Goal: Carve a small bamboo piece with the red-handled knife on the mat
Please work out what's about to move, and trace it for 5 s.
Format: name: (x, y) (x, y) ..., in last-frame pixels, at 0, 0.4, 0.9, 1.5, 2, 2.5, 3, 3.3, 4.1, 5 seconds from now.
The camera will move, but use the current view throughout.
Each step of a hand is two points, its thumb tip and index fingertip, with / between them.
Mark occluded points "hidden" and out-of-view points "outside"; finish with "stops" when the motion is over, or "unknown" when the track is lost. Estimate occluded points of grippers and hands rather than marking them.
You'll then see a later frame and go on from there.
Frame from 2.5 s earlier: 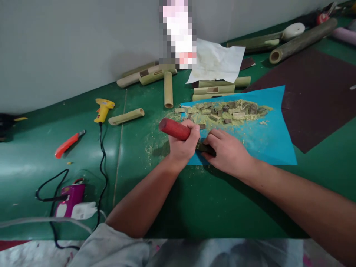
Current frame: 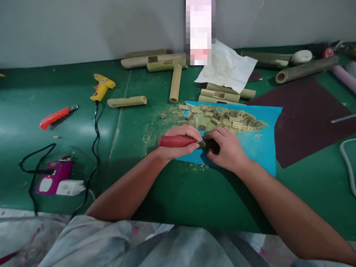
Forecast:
red-handled carving knife: (181, 141) (181, 142) (174, 140) (171, 139) (173, 138) (171, 138) (165, 134) (169, 137) (169, 137) (173, 137)
small dark green bamboo piece: (205, 145) (205, 145) (201, 145) (199, 145) (201, 145) (199, 147) (198, 147) (200, 146) stops
left hand: (201, 147)/(200, 144) (201, 146)/(199, 144) (197, 143)/(192, 146) (192, 140)/(188, 146) (194, 139)/(191, 144) (193, 137)/(190, 144) (186, 134)/(184, 142) (190, 136)/(189, 142) (191, 136)/(190, 143) (194, 137)/(193, 144)
right hand: (211, 148)/(206, 141) (201, 147)/(201, 142) (201, 147)/(200, 142) stops

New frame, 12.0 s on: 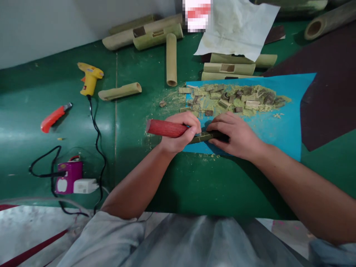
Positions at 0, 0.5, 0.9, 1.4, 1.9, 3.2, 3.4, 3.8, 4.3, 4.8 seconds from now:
red-handled carving knife: (172, 130) (174, 130) (173, 131) (165, 128) (174, 131) (179, 131) (182, 132) (185, 133) (184, 134) (174, 136)
left hand: (199, 128)/(197, 136) (201, 129)/(197, 138) (200, 129)/(196, 137) (192, 125)/(192, 134) (201, 128)/(197, 137) (208, 133)/(205, 135) (210, 136)/(207, 135) (211, 142)/(210, 136) (211, 135)/(208, 137) (202, 133)/(196, 139)

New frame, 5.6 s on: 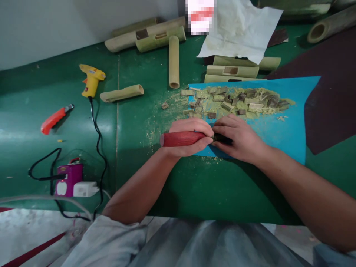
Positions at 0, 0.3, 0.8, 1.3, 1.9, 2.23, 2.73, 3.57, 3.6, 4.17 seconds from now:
red-handled carving knife: (186, 139) (188, 139) (180, 139) (179, 140) (177, 134) (175, 146) (176, 146) (174, 141) stops
left hand: (214, 141)/(212, 139) (214, 142)/(214, 140) (207, 139)/(202, 144) (205, 137)/(199, 142) (202, 137)/(200, 136) (202, 143)/(203, 144) (202, 143)/(203, 145) (198, 136)/(200, 141) (197, 136)/(200, 141) (199, 134)/(201, 140)

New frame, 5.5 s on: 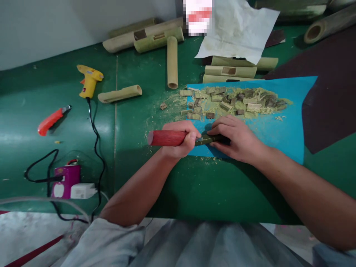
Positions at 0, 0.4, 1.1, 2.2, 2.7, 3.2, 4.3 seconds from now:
red-handled carving knife: (173, 138) (175, 137) (171, 136) (186, 141) (185, 144) (165, 141) (177, 138)
left hand: (197, 132)/(198, 139) (200, 133)/(199, 140) (196, 131)/(197, 138) (210, 138)/(210, 140) (210, 138)/(206, 146) (200, 135)/(201, 137) (203, 136)/(198, 143)

